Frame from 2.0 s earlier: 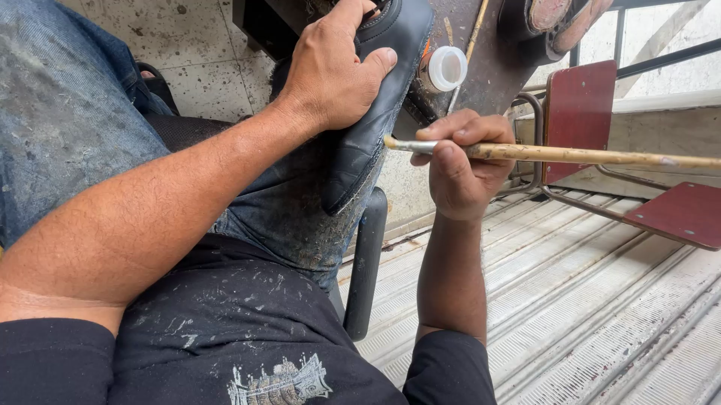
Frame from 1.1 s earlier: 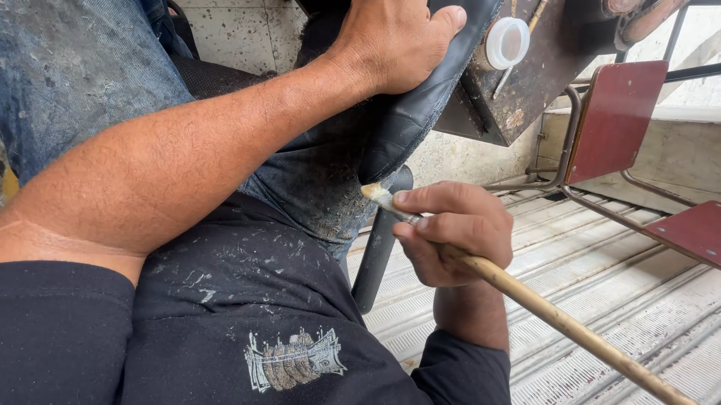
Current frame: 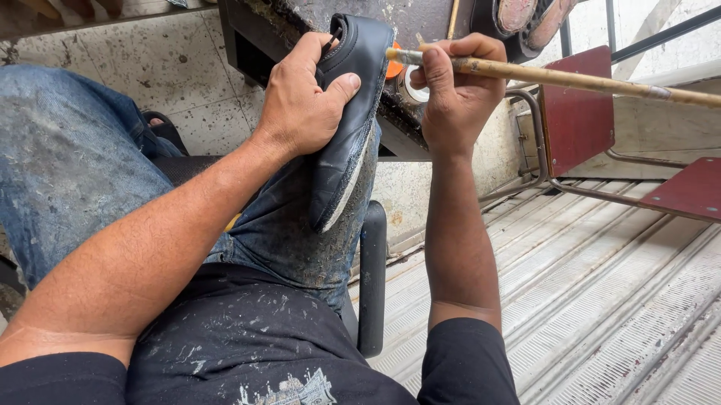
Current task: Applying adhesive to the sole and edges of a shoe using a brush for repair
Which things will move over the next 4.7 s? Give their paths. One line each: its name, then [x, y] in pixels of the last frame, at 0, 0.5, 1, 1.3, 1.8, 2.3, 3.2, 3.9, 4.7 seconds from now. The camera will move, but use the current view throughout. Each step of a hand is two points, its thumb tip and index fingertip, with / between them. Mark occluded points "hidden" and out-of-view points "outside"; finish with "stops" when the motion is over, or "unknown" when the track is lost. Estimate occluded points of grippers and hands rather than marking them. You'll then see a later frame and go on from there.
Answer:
black shoe with white underside: [351, 115] [354, 117] [345, 114] [334, 124] [324, 129] [268, 232] [228, 245] [218, 190] [211, 185]
long wooden glue brush: [569, 80] [514, 170] [517, 195] [499, 194] [496, 233] [458, 371] [482, 361] [569, 87] [487, 200]
left hand: [352, 79]/[341, 53] [354, 77]/[338, 73] [343, 82]/[307, 49] [291, 125]/[309, 123] [320, 180]/[292, 122] [266, 276]/[232, 194] [257, 307]/[200, 191] [247, 237]/[205, 151] [244, 209]/[224, 150]
right hand: [433, 46]/[456, 54] [411, 161]/[431, 154] [395, 165]/[415, 164] [386, 162]/[404, 161] [349, 182]/[373, 186] [294, 301]/[328, 291] [306, 275]/[332, 271] [442, 82]/[452, 79] [431, 188]/[426, 180]

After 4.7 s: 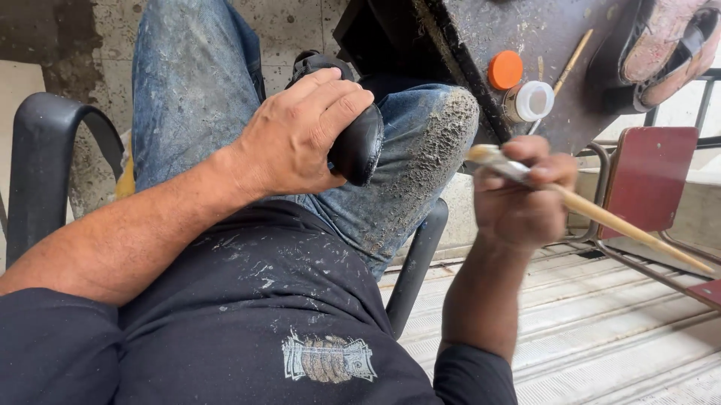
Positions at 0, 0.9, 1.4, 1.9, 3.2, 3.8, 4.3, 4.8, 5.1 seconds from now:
black shoe with white underside: [341, 124] [349, 111] [349, 125] [360, 160] [378, 149] [377, 110] [386, 122] [378, 126] [368, 128]
long wooden glue brush: [595, 213] [576, 182] [565, 218] [563, 249] [588, 247] [593, 208] [597, 161] [583, 180] [571, 215]
left hand: [355, 155]/[368, 96] [356, 142]/[380, 116] [353, 177]/[377, 112] [352, 196]/[363, 139] [364, 185]/[376, 128] [377, 136]/[399, 112] [373, 161]/[394, 146] [367, 164]/[390, 147] [364, 157]/[385, 138]
right hand: [538, 187]/[537, 179] [450, 155]/[463, 150] [451, 192]/[468, 181] [446, 203]/[465, 197] [455, 211]/[486, 204] [471, 188]/[495, 177] [470, 149]/[487, 146] [457, 161]/[476, 151] [447, 202]/[473, 192]

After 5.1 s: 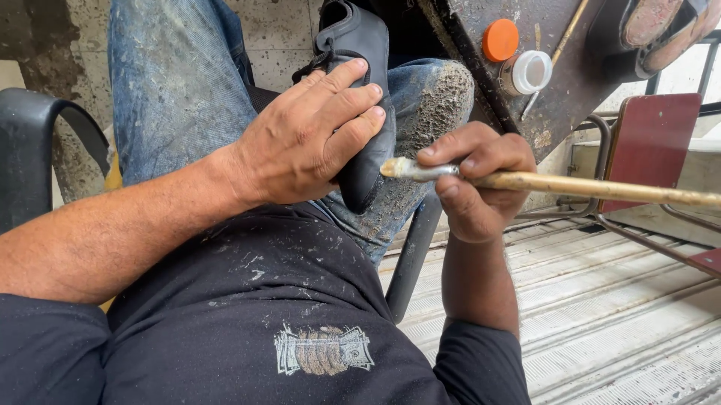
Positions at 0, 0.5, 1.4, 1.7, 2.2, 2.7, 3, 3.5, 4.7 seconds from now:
black shoe with white underside: [358, 107] [353, 126] [367, 142] [355, 143] [344, 143] [363, 127] [376, 120] [384, 114] [305, 80]
long wooden glue brush: [575, 187] [604, 172] [643, 205] [619, 267] [623, 239] [626, 184] [638, 186] [644, 180] outside
left hand: [356, 138]/[377, 116] [356, 162]/[370, 104] [343, 192]/[360, 121] [350, 200]/[367, 117] [350, 197]/[364, 125] [353, 178]/[363, 100] [355, 167]/[365, 101] [368, 158]/[378, 86] [270, 56]/[308, 14]
right hand: [444, 180]/[471, 168] [467, 152]/[487, 143] [493, 152]/[521, 148] [446, 198]/[466, 202] [446, 182]/[462, 187] [455, 152]/[486, 145] [481, 146]/[508, 141] [501, 138]/[521, 133] [570, 81]/[576, 72]

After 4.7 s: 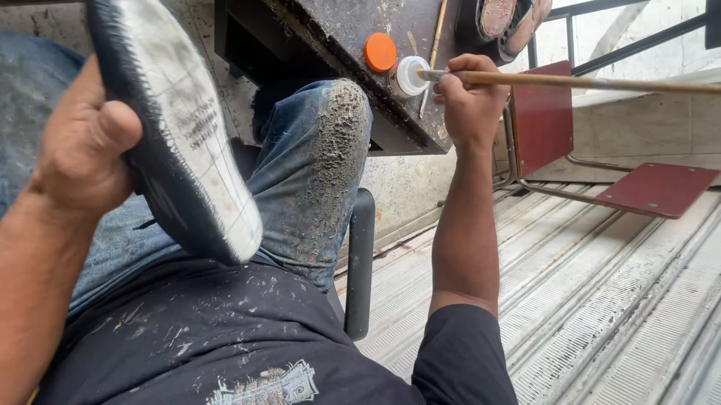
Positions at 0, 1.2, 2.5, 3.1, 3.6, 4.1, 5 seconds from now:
black shoe with white underside: [180, 129] [287, 195] stops
long wooden glue brush: [569, 81] [469, 164] [475, 234] [497, 118] [484, 190] [485, 193] [513, 144]
left hand: [124, 117]/[170, 64] [326, 159]/[336, 118] [322, 156]/[334, 119] [322, 158]/[336, 120] [323, 156]/[336, 120] [325, 155]/[338, 120] [318, 152]/[335, 120]
right hand: [447, 75]/[448, 66] [412, 159]/[429, 144] [371, 196]/[389, 198] [405, 113]/[419, 111] [388, 169]/[406, 164] [393, 166]/[414, 162] [403, 126]/[424, 120]

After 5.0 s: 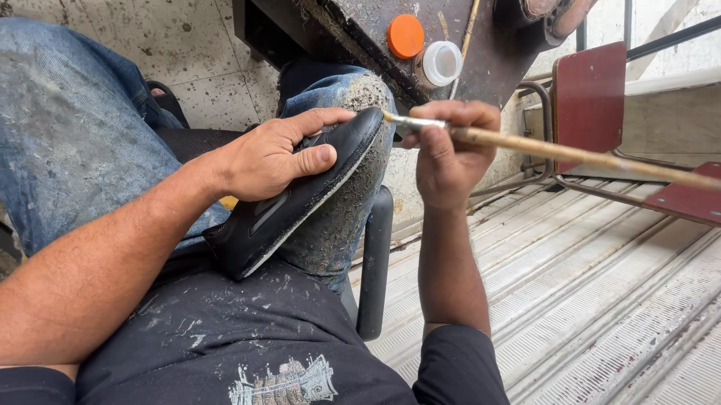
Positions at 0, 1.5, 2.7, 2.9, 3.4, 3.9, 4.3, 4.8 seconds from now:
black shoe with white underside: [299, 197] [279, 182] [197, 128] [215, 121] [185, 93] [188, 92] [189, 97] [190, 103]
long wooden glue brush: [563, 153] [591, 182] [561, 137] [553, 103] [452, 16] outside outside [463, 41]
left hand: [334, 154]/[355, 116] [296, 92]/[328, 87] [225, 60]/[226, 12] [233, 46]/[232, 5] outside [206, 4]/outside [202, 6]/outside [195, 19]/outside
right hand: [432, 126]/[456, 120] [438, 106]/[454, 117] [513, 64]/[514, 86] [505, 83]/[502, 77] [338, 23]/[357, 11] outside [320, 13]/[344, 6] [262, 82]/[284, 85]

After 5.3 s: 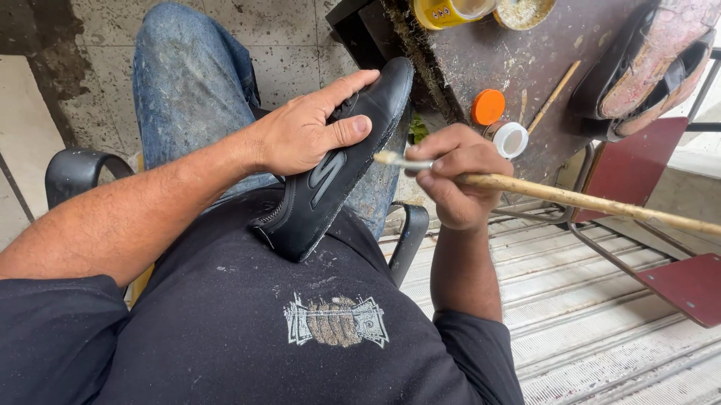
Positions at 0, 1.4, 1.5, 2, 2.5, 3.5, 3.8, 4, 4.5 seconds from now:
long wooden glue brush: [558, 196] [538, 233] [530, 248] [555, 204] [552, 224] [599, 167] [599, 160] [598, 161] [622, 127]
left hand: [367, 121]/[375, 72] [365, 115]/[369, 73] [366, 117]/[372, 76] [366, 116]/[374, 75] [367, 120]/[377, 76] [349, 115]/[375, 75] [328, 113]/[357, 70] [325, 116]/[358, 74] [352, 123]/[383, 77]
right hand: [421, 173]/[435, 173] [403, 180]/[410, 184] [398, 196]/[397, 203] [430, 144]/[438, 147] [410, 182]/[413, 186] [430, 149]/[446, 157] [436, 147]/[450, 156] [420, 160]/[437, 167] [469, 127]/[490, 122]

